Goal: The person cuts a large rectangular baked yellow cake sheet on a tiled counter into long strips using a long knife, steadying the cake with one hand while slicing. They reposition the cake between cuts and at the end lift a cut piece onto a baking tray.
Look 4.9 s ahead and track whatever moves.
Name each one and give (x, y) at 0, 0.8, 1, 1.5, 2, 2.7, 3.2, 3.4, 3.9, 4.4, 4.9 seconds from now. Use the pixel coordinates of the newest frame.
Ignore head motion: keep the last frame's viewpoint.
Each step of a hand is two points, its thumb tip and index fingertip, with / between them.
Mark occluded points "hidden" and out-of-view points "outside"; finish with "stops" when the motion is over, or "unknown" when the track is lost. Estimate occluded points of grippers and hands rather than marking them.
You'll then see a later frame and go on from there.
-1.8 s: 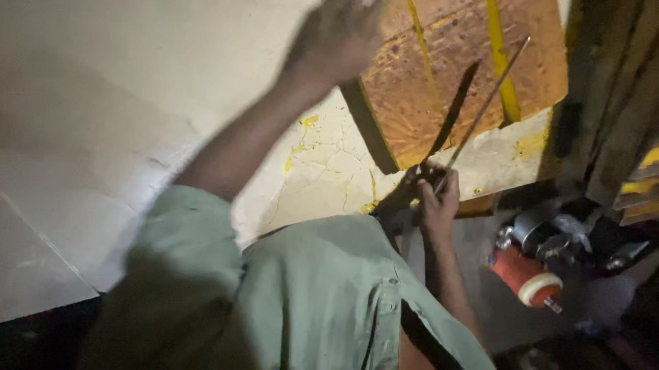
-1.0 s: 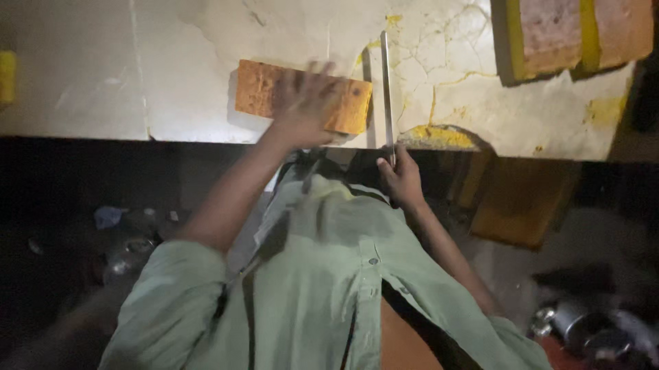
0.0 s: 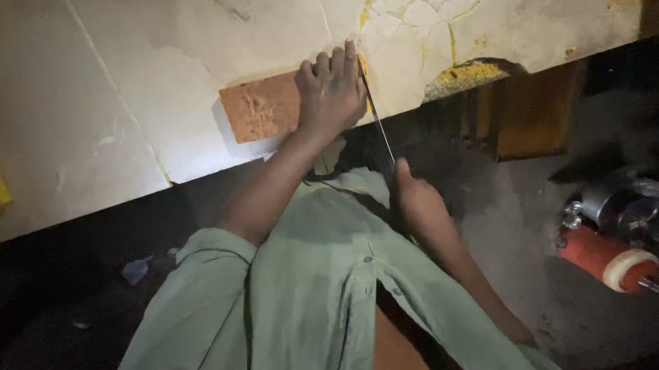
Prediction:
long knife: (378, 121) (380, 108) (350, 48) (368, 98) (361, 91) (362, 106) (332, 36) (359, 109) (324, 34) (339, 57) (350, 108)
left hand: (358, 84)/(346, 42) (346, 69)/(339, 34) (344, 76)/(332, 36) (351, 78)/(337, 37) (347, 80)/(332, 38) (341, 81)/(326, 39) (334, 77)/(318, 37) (337, 79)/(320, 40) (329, 75)/(313, 35) (331, 78)/(311, 38) (328, 84)/(309, 45)
right hand: (396, 176)/(399, 157) (393, 167)/(397, 150) (374, 129)/(380, 100) (384, 155)/(391, 157) (381, 159)/(384, 122) (369, 187)/(382, 136) (352, 123)/(360, 85) (373, 189)/(379, 139) (344, 127)/(353, 86) (365, 139)/(368, 111) (374, 182)/(375, 148)

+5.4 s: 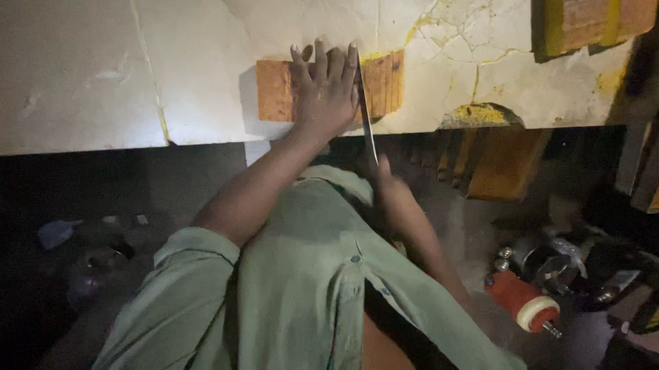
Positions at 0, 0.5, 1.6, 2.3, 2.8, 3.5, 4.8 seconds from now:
long knife: (367, 115) (354, 44) (349, 86) (346, 75) (350, 127) (343, 115) (331, 120)
left hand: (354, 86)/(348, 43) (350, 83)/(344, 39) (343, 84)/(335, 42) (339, 86)/(331, 41) (333, 87)/(324, 45) (329, 86)/(318, 43) (318, 84)/(305, 41)
right hand: (365, 189)/(380, 146) (356, 133)/(367, 97) (349, 171)/(365, 140) (354, 147)/(356, 153) (354, 183)/(361, 184) (350, 175)/(358, 183) (329, 181)/(336, 162)

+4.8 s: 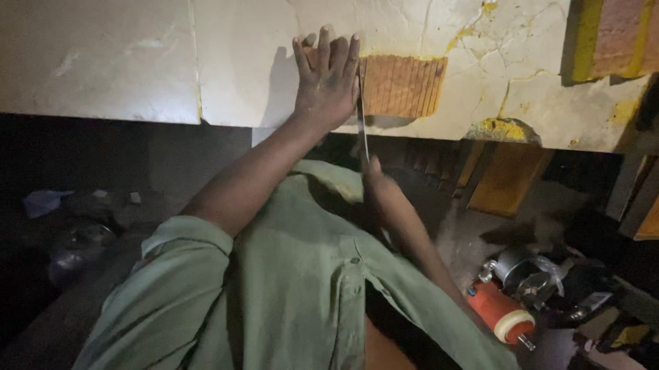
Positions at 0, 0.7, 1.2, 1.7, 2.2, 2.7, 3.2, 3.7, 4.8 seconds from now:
long knife: (362, 118) (356, 116) (353, 54) (353, 45) (345, 91) (343, 114) (336, 32) (335, 74) (333, 121)
left hand: (355, 80)/(351, 36) (350, 73)/(347, 28) (346, 75)/(345, 29) (341, 77)/(338, 32) (339, 82)/(335, 39) (334, 81)/(331, 39) (329, 74)/(330, 27) (326, 78)/(323, 30) (322, 73)/(318, 31)
right hand: (354, 178)/(362, 160) (355, 196)/(369, 153) (342, 150)/(363, 109) (342, 134)/(354, 101) (339, 177)/(358, 146) (328, 182)/(344, 148) (331, 124)/(346, 84) (331, 154)/(346, 128) (321, 184)/(336, 161)

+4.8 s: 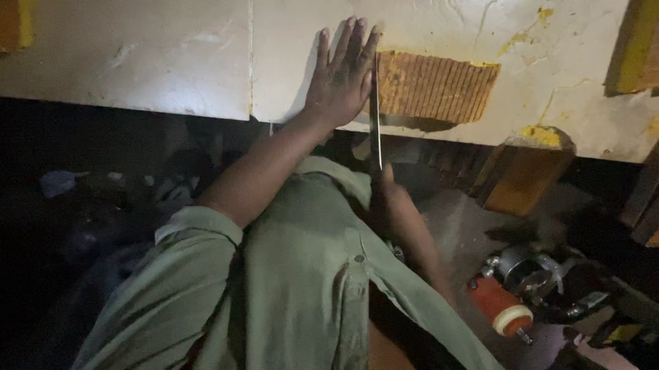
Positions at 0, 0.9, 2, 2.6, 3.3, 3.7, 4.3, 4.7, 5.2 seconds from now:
long knife: (377, 121) (364, 102) outside outside (513, 140) (567, 150) outside (586, 44) (496, 107)
brown-topped yellow cake strip: (429, 88) (428, 88) outside outside hidden hidden hidden hidden hidden
brown-topped yellow cake strip: (644, 46) (644, 46) (644, 46) (644, 46) (644, 46) (644, 46) (643, 38) (502, 78) (451, 93)
left hand: (370, 73)/(375, 31) (361, 76)/(365, 35) (276, 37)/outside outside (454, 151)/(477, 118) (535, 147)/(560, 134) outside (450, 45)/outside (471, 134)/(505, 65)
right hand: (361, 185)/(375, 162) (348, 174)/(359, 147) (416, 28)/(424, 11) outside (487, 193)/(496, 187) (529, 193)/(533, 191) (620, 113)/(628, 109) (546, 109)/(547, 102) (473, 170)/(482, 161)

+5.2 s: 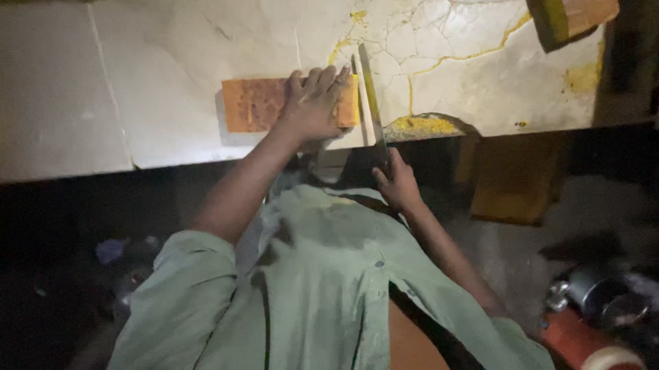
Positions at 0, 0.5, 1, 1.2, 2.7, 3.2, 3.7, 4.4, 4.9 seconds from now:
long knife: (373, 106) (346, 87) (343, 132) (342, 100) (331, 71) (340, 103) (342, 152) (344, 152) (317, 94)
brown-topped yellow cake strip: (290, 104) (270, 116) (269, 121) (266, 120) (273, 117) (276, 117) (276, 117) (279, 118) (280, 113)
thick yellow cake trimming: hidden hidden hidden (344, 99) (354, 58) stops
left hand: (343, 136)/(342, 67) (331, 116)/(327, 74) (332, 116)/(325, 75) (329, 120)/(326, 82) (322, 110)/(313, 69) (324, 109)/(313, 71) (317, 110)/(306, 73) (314, 111)/(303, 74) (309, 107)/(298, 70)
right hand: (374, 171)/(383, 160) (354, 154)/(361, 139) (348, 194)/(355, 176) (344, 169)/(352, 157) (340, 150)/(348, 124) (348, 174)/(356, 152) (340, 224)/(355, 188) (348, 207)/(355, 206) (318, 179)/(334, 142)

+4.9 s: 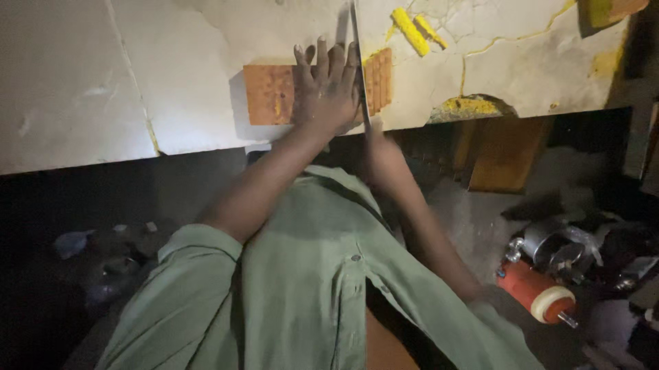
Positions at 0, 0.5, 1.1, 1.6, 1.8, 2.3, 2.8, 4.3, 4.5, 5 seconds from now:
long knife: (361, 70) (357, 44) (355, 68) (359, 120) (351, 61) (353, 114) (352, 120) (340, 116) (330, 58) (335, 106)
left hand: (356, 85)/(349, 42) (353, 83)/(343, 40) (347, 83)/(339, 40) (346, 88)/(336, 46) (344, 80)/(332, 42) (341, 88)/(330, 46) (335, 87)/(325, 45) (325, 84)/(313, 43) (322, 83)/(314, 44) (320, 87)/(307, 46)
right hand: (358, 162)/(376, 123) (360, 134)/(372, 106) (362, 152)/(371, 116) (363, 199)/(376, 157) (356, 145)/(365, 116) (368, 163)/(368, 176) (348, 199)/(367, 147) (345, 183)/(353, 158) (333, 138)/(343, 109) (348, 167)/(350, 156)

